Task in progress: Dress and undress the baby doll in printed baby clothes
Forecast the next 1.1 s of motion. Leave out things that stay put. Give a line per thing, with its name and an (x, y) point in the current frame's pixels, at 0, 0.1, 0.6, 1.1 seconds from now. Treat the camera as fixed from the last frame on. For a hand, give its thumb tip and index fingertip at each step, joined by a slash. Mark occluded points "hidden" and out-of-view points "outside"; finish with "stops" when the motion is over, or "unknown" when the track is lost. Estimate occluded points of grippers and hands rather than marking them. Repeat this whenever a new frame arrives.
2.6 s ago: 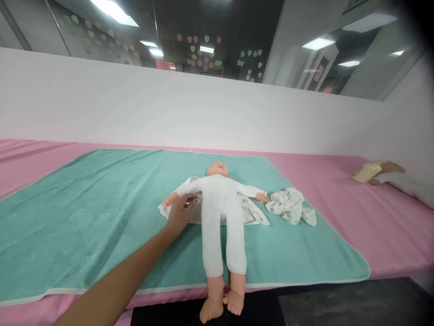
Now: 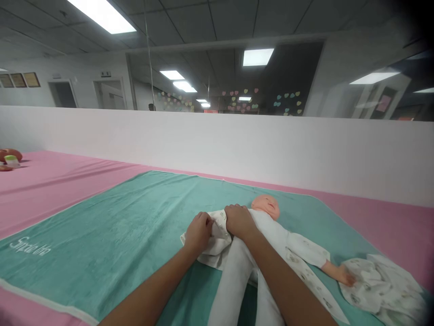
left hand: (210, 221)/(210, 223) (211, 220)/(211, 226) (213, 215)/(210, 215) (229, 210)/(230, 209)

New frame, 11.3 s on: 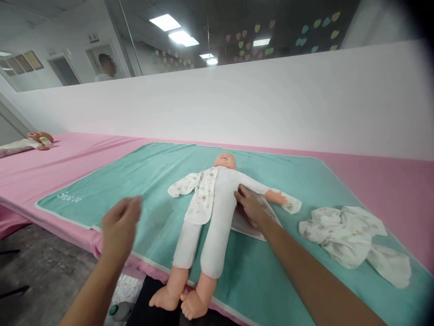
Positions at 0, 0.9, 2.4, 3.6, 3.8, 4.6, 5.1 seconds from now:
baby doll with white cloth body: (217, 204) (213, 194) (200, 194) (209, 195) (211, 196) (213, 204) (213, 204)
white printed baby shirt: (205, 195) (240, 211) (245, 213) (240, 208) (242, 193) (198, 184) (200, 191)
left hand: (140, 203)/(136, 220) (247, 185)/(249, 181) (250, 194)/(242, 188) unknown
right hand: (236, 192)/(231, 186) (253, 195)/(256, 187) (268, 187)/(263, 189) (251, 194)/(246, 185) (241, 207)/(232, 193) (194, 232)/(202, 202) (202, 193)/(207, 210)

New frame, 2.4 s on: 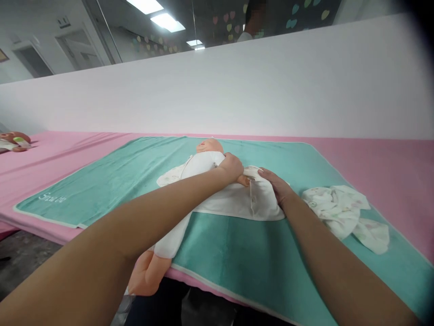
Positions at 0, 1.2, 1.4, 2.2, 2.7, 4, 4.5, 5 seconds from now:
baby doll with white cloth body: (193, 186) (202, 186) (204, 186) (206, 193) stops
white printed baby shirt: (237, 199) (232, 194) (233, 180) (188, 174) (190, 180) (205, 189) (207, 184) (207, 184)
right hand: (259, 171)/(254, 174) (241, 179)/(236, 171) (231, 191)/(223, 179) (184, 220)/(192, 190) (190, 181)/(197, 197) (195, 158)/(195, 164) unknown

